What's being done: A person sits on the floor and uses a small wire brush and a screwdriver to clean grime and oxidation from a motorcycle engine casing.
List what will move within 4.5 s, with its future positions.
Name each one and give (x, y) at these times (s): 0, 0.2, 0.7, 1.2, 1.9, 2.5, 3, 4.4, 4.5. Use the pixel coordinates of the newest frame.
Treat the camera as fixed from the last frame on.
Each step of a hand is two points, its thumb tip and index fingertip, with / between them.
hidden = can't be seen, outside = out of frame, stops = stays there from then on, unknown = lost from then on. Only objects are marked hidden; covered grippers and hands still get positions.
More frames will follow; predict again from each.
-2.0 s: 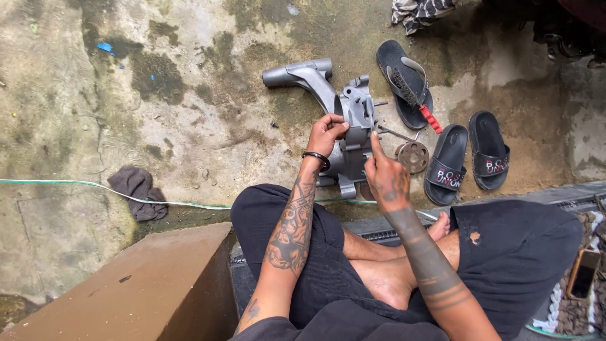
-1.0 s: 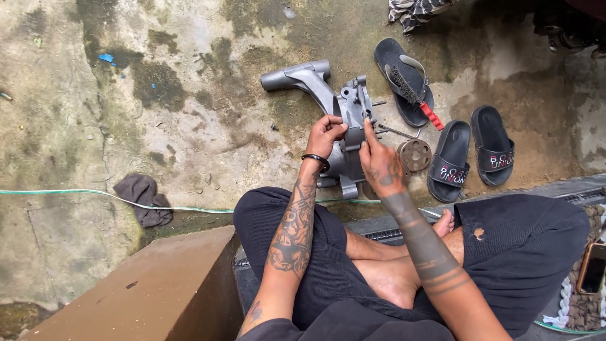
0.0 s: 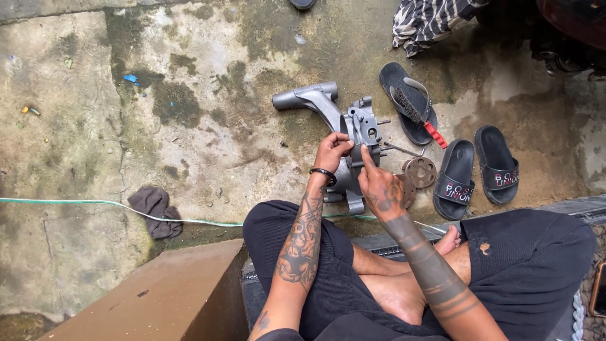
small slim cleaning brush: (361, 136) (360, 121) (363, 139) (375, 157) (366, 137) (374, 150) (384, 167) (377, 151) (375, 136)
right hand: (365, 168)/(363, 143) (362, 155)/(362, 130) (367, 171)/(366, 145) (379, 190)/(377, 164) (377, 177)/(371, 152) (387, 186)/(380, 161) (402, 203)/(391, 179) (385, 187)/(381, 161) (379, 171)/(378, 145)

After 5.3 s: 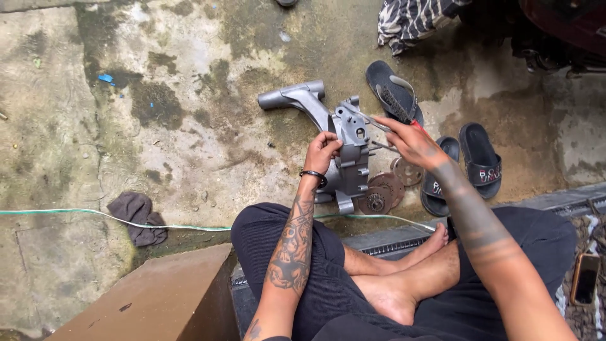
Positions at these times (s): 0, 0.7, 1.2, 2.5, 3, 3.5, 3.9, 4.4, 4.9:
small slim cleaning brush: (370, 119) (380, 106) (351, 105) hidden (369, 120) (375, 150) (391, 142) (380, 186) (374, 180)
silver motorcycle engine casing: (339, 147) (340, 140) (344, 138) (330, 141) (331, 145) (348, 155) (353, 166) (357, 162) (358, 158)
left hand: (340, 142)/(338, 139) (340, 141)/(336, 139) (338, 142)/(336, 139) (341, 142)/(336, 143) (338, 144)/(334, 144) (338, 150)/(335, 147) (334, 164)/(332, 162) (338, 179)/(333, 162) (342, 189)/(337, 168)
right hand: (393, 137)/(376, 120) (401, 110)/(397, 108) (368, 102)/(368, 104) (324, 89)/(330, 93) (391, 127)/(390, 132) (392, 169)/(384, 167) (403, 163)/(391, 163) (388, 200)/(388, 191) (387, 195)/(380, 190)

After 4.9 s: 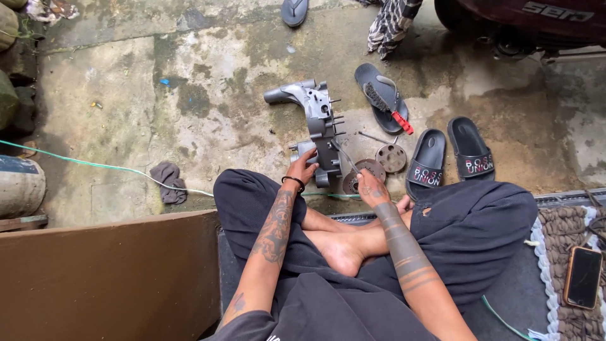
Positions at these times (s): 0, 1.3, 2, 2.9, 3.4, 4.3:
small slim cleaning brush: (349, 161) (372, 155) (373, 146) (348, 160) (365, 154) (341, 169)
left hand: (317, 165)/(315, 148) (313, 160)/(317, 148) (321, 171)/(318, 168) (394, 219)/(378, 225) (361, 211)/(351, 220) (307, 185)/(309, 183)
right hand: (359, 174)/(358, 172) (381, 163)/(386, 167) (373, 151)/(378, 150) (366, 158)/(370, 159) (379, 154)/(385, 157) (356, 164)/(362, 168)

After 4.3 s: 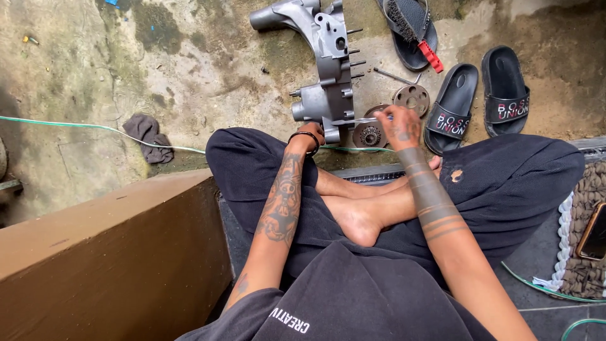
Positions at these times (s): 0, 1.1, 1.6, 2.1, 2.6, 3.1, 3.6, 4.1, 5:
small slim cleaning brush: (360, 120) (353, 127) (353, 141) (359, 131) (357, 136) (350, 144) (350, 143) (353, 133) (362, 139)
silver motorcycle engine casing: (328, 68) (330, 75) (330, 73) (328, 73) (329, 72) (332, 75) stops
left hand: (320, 139)/(321, 136) (300, 124)/(293, 103) (300, 124)/(294, 105) (304, 124)/(302, 107) (304, 126)/(303, 109) (304, 129)/(303, 109) (305, 127)/(304, 109) stops
right hand: (377, 115)/(384, 118) (367, 129)/(375, 139) (367, 139)/(372, 139) (378, 136)/(381, 149) (377, 134)/(380, 147) (366, 137)/(373, 149) (369, 139)/(374, 152) (373, 134)/(376, 148) (379, 139)/(380, 148)

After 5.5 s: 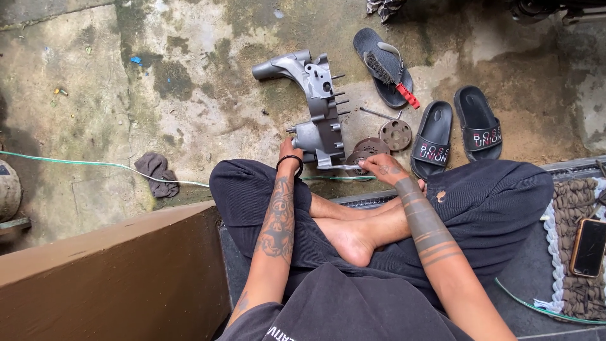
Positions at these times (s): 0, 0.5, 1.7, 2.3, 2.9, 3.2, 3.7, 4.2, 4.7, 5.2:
small slim cleaning brush: (346, 167) (346, 150) (341, 166) (342, 163) (342, 160) (346, 162) (349, 155) (346, 168) (364, 148) (362, 141)
right hand: (364, 160)/(364, 169) (362, 158)/(363, 166) (358, 160)/(359, 171) (358, 159)/(360, 167) (359, 160)/(361, 168) (363, 162)/(362, 171) (367, 156)/(367, 166) (366, 161)/(366, 169) (371, 148)/(372, 154) (384, 141)/(384, 147)

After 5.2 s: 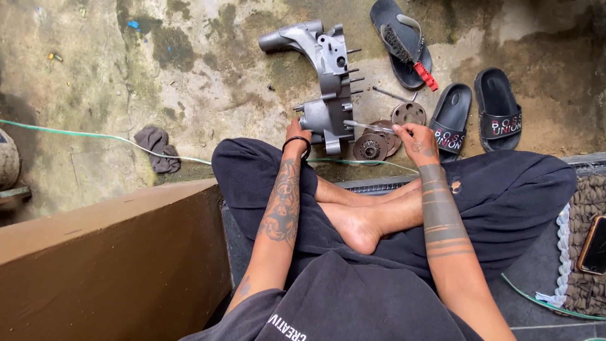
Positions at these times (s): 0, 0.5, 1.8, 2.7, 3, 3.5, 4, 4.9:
small slim cleaning brush: (372, 127) (366, 139) (368, 138) (346, 137) (346, 145) (359, 140) (353, 155) (355, 140)
right hand: (395, 128)/(395, 134) (383, 144)/(385, 142) (384, 140)/(388, 142) (366, 145)/(367, 145) (366, 145)/(369, 147) (374, 149)/(375, 153) (373, 152)/(374, 156) (370, 152)/(370, 158)

